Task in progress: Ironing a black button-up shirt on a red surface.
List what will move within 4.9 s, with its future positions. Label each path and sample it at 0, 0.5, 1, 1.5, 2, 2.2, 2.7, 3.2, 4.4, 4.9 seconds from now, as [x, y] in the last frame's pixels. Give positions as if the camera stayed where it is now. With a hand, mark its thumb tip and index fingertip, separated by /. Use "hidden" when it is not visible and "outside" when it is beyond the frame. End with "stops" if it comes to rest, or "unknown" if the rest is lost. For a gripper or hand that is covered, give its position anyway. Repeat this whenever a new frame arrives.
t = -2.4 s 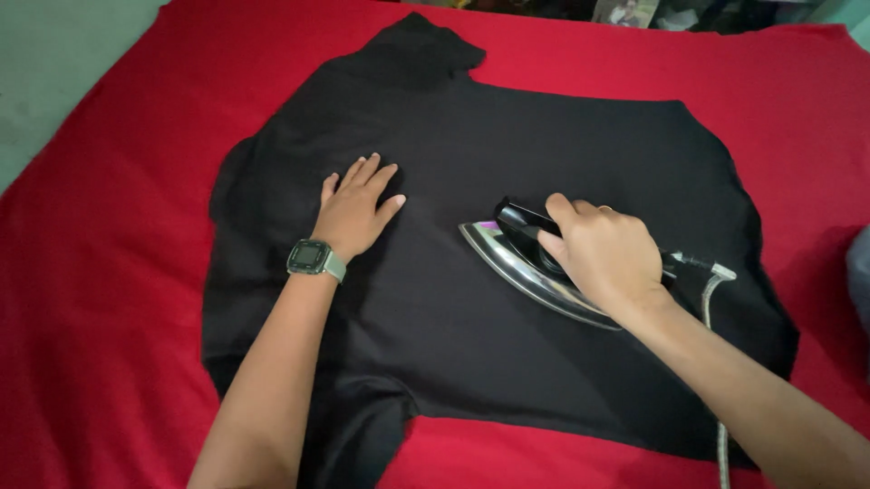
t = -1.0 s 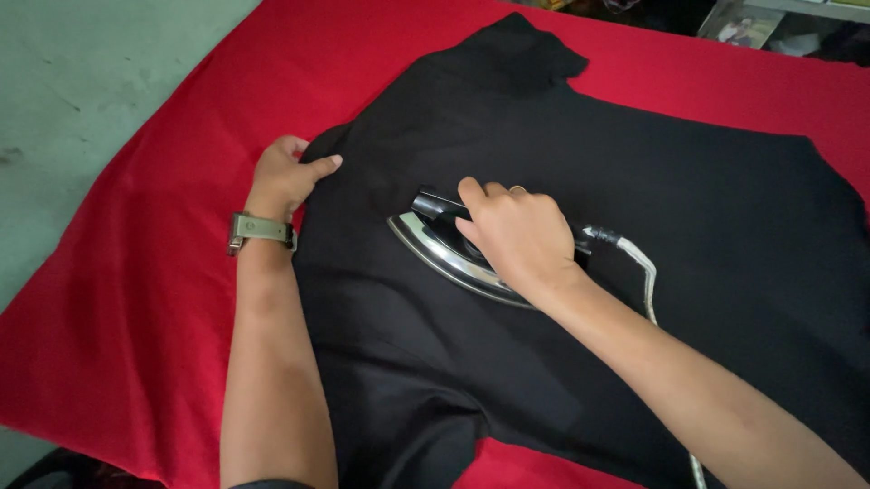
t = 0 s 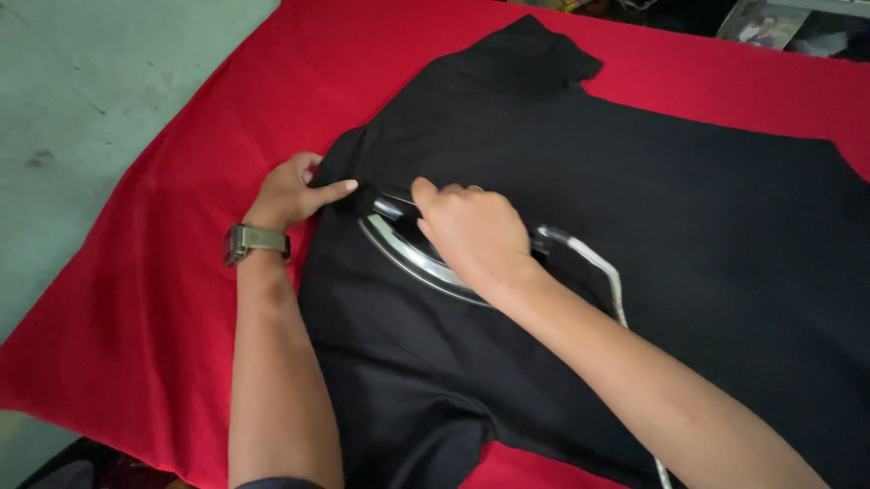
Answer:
chrome clothes iron with black handle: [449, 249] [448, 276] [433, 291] [413, 306] [530, 366] [582, 396] [569, 379] [603, 333] [670, 325] [679, 326]
left hand: [352, 187]/[324, 169] [319, 226]/[297, 233] [316, 240]/[299, 268] [321, 244]/[296, 266] [325, 244]/[302, 263] [336, 240]/[313, 236] [433, 260]/[426, 211] [430, 254]/[424, 207] [486, 220]/[470, 182] [519, 208]/[507, 170]
right hand: [420, 225]/[433, 206] [421, 266]/[431, 237] [412, 272]/[420, 248] [390, 299]/[397, 274] [499, 358]/[505, 328] [559, 400]/[561, 352] [541, 354]/[565, 342] [585, 301]/[606, 279] [648, 294]/[676, 277] [650, 298]/[683, 280]

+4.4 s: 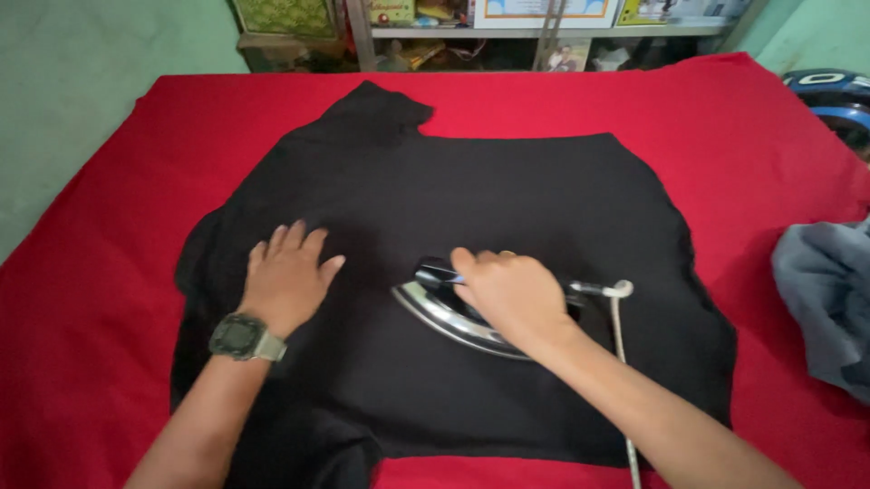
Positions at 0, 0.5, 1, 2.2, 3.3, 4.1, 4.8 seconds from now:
chrome clothes iron with black handle: [481, 310] [488, 308] [570, 317] [645, 324] [614, 349] [644, 346] [646, 341]
left hand: [335, 268]/[315, 239] [362, 250]/[345, 220] [377, 251]/[366, 217] [399, 269]/[388, 231] [399, 268]/[389, 230] [411, 276]/[405, 239] [419, 282]/[415, 243]
right hand: [459, 290]/[472, 271] [462, 293]/[478, 271] [553, 298]/[566, 266] [625, 298]/[650, 279] [598, 334]/[606, 301] [624, 320]/[644, 297] [630, 315]/[652, 292]

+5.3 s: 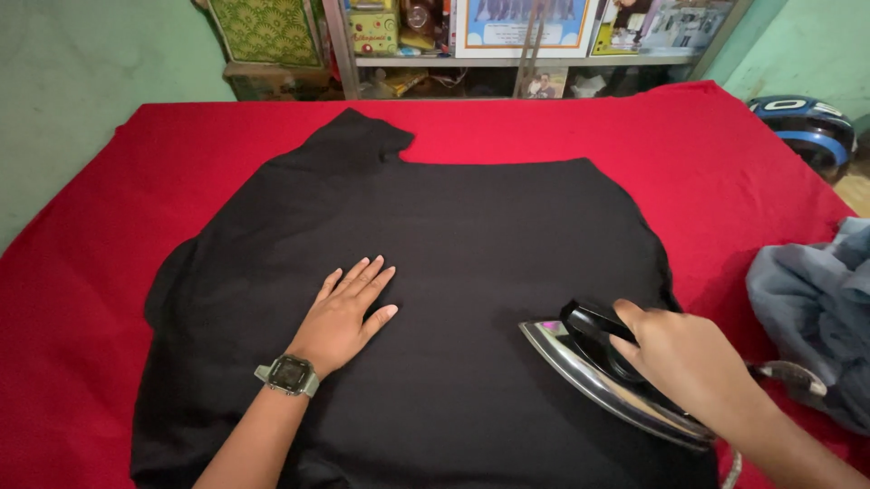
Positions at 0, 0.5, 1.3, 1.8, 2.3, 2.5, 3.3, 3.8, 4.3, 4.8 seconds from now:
chrome clothes iron with black handle: [629, 375] [662, 384] [645, 400] [648, 414] [654, 411] [650, 428] [650, 423] [653, 415] [648, 411] [632, 401]
left hand: [395, 310]/[391, 271] [398, 310]/[393, 271] [415, 316]/[394, 267] [439, 322]/[417, 277] stops
right hand: [616, 346]/[623, 312] [651, 357]/[662, 322] [635, 393]/[632, 353] [640, 415]/[633, 370] [640, 401]/[641, 358] [648, 441]/[640, 390] [648, 431]/[645, 383] [641, 413]/[644, 370] [634, 406]/[636, 363] [615, 398]/[616, 355]

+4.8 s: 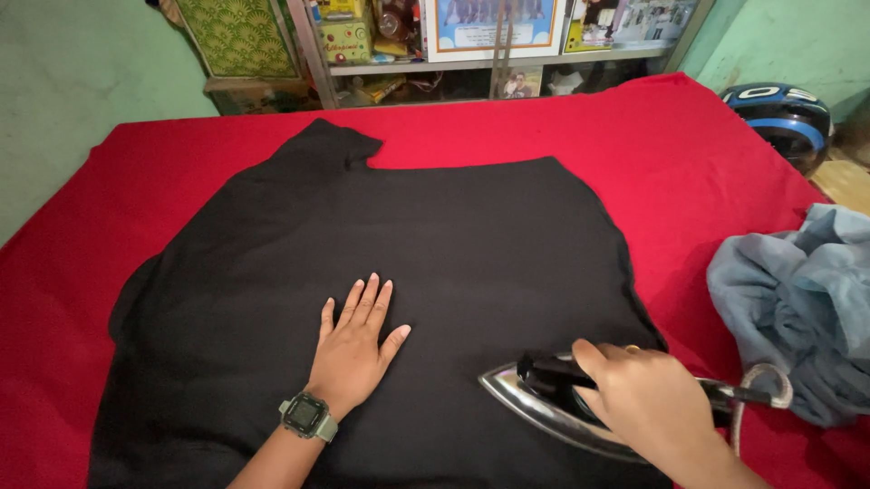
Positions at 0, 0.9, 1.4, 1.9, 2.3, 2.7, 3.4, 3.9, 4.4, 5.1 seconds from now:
chrome clothes iron with black handle: [595, 403] [543, 395] [508, 379] [483, 372] [536, 380] [516, 379] [435, 373] [507, 415] [469, 438] [533, 443]
left hand: [408, 329]/[386, 284] [407, 328]/[386, 285] [397, 325]/[385, 286] [383, 317]/[379, 286] [386, 320]/[372, 283] [353, 322]/[336, 281] stops
right hand: [580, 401]/[579, 357] [534, 392]/[529, 350] [498, 368]/[497, 330] [470, 360]/[474, 328] [524, 364]/[530, 329] [505, 365]/[508, 333] [424, 363]/[429, 335] [503, 421]/[490, 376] [459, 451]/[454, 410] [528, 447]/[514, 400]

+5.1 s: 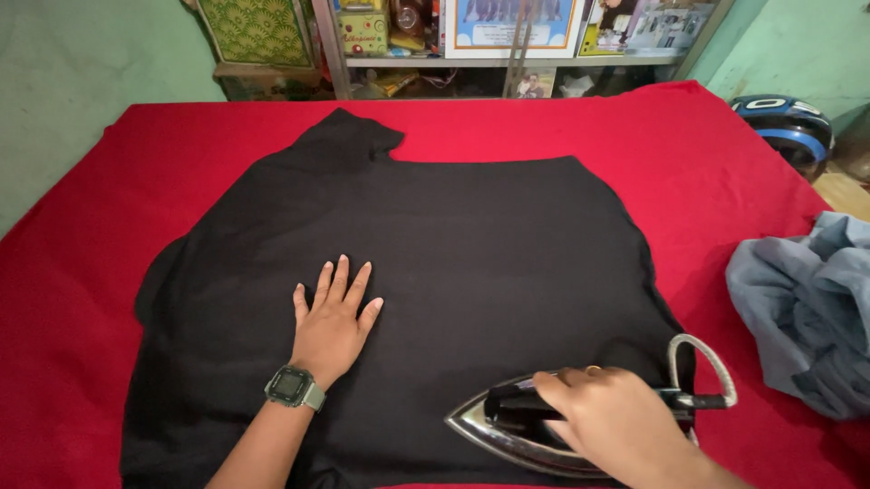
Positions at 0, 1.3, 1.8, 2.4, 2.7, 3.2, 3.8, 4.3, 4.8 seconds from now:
chrome clothes iron with black handle: [557, 425] [504, 416] [605, 418] [555, 393] [491, 383] [501, 379] [534, 379] [459, 364] [530, 353]
right hand: [552, 429]/[539, 384] [498, 424]/[492, 385] [600, 416]/[591, 373] [546, 389]/[545, 354] [486, 378]/[487, 353] [493, 372]/[493, 344] [524, 368]/[526, 335] [448, 353]/[453, 328] [517, 338]/[525, 310]

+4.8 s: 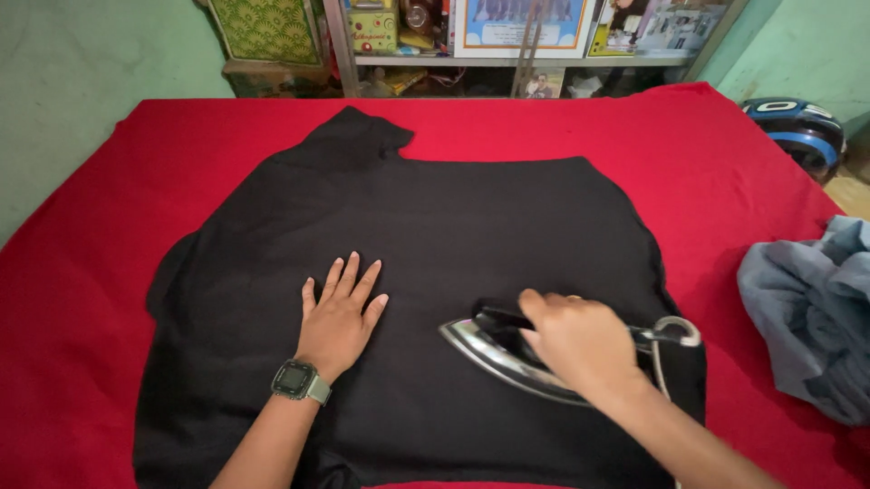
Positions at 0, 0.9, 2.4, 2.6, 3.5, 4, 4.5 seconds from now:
chrome clothes iron with black handle: [537, 352] [518, 322] [615, 330] [573, 323] [471, 317] [425, 318] [374, 324]
left hand: [384, 298]/[375, 263] [382, 298]/[373, 264] [383, 299]/[374, 264] [383, 298]/[374, 263] [330, 297]/[307, 264] [307, 291]/[285, 258] [290, 292]/[274, 258]
right hand: [525, 337]/[533, 309] [503, 301]/[515, 285] [596, 301]/[612, 285] [557, 297]/[570, 281] [459, 293]/[468, 280] [406, 300]/[415, 282] [351, 307]/[361, 294]

